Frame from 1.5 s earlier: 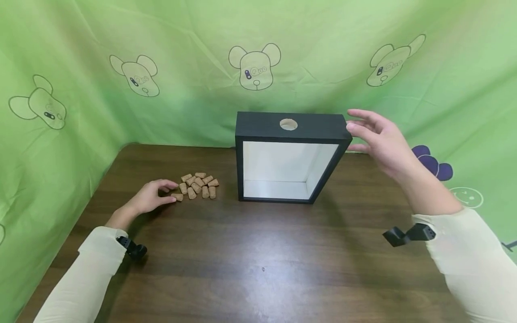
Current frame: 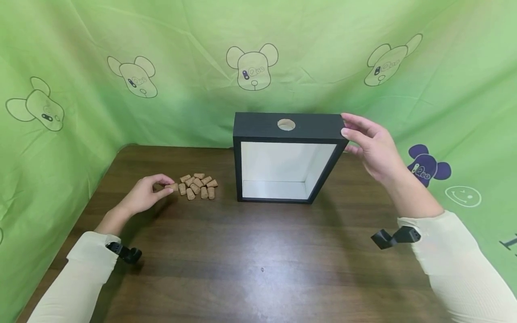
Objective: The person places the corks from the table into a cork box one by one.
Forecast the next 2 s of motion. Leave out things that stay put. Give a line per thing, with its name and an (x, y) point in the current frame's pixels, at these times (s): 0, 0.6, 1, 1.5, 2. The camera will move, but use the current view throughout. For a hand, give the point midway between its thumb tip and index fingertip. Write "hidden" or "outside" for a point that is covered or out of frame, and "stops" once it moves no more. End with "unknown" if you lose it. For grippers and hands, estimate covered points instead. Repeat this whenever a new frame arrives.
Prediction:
tan cork: (172, 188) (179, 162) (190, 146) (202, 130) (237, 118)
left hand: (187, 187) (196, 162) (208, 147) (220, 132) (254, 120)

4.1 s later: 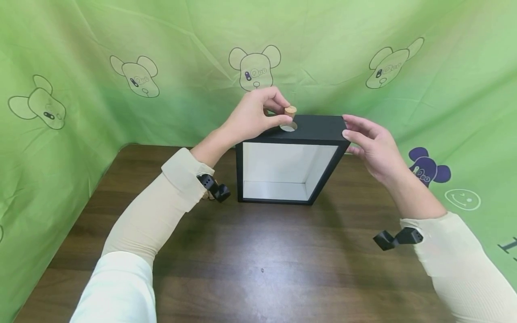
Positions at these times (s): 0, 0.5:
tan cork: (290, 112) (280, 165)

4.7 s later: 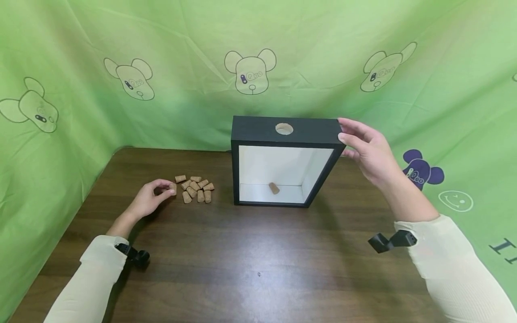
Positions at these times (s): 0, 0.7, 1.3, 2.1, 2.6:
tan cork: (173, 188) (171, 175) (181, 157) (196, 126) (227, 113)
left hand: (187, 188) (186, 175) (198, 157) (215, 127) (245, 114)

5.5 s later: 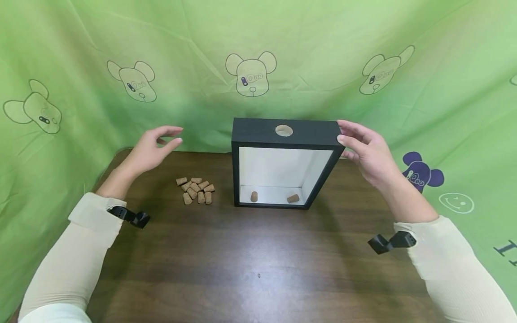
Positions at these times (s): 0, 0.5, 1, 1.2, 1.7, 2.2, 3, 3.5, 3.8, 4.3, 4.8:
tan cork: (182, 181) (182, 181) (182, 181) (182, 181) (182, 180) (181, 179) (176, 167) (181, 156) (187, 150) (197, 138) (206, 128)
left hand: (196, 135) (186, 159) (188, 174) (190, 176) (194, 178) (195, 177) (192, 165) (195, 154) (202, 149) (214, 138) (223, 125)

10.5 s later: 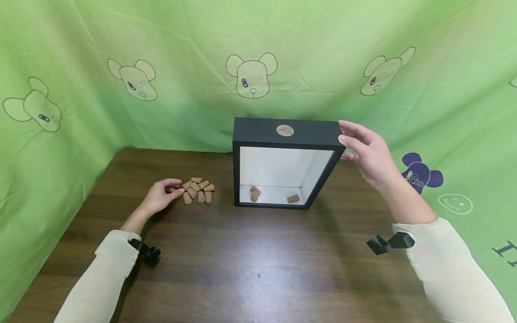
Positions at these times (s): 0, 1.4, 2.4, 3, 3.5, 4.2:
tan cork: (187, 185) (183, 183) (177, 170) (184, 153) (193, 137) (208, 119)
left hand: (196, 186) (197, 181) (191, 168) (201, 151) (211, 135) (226, 121)

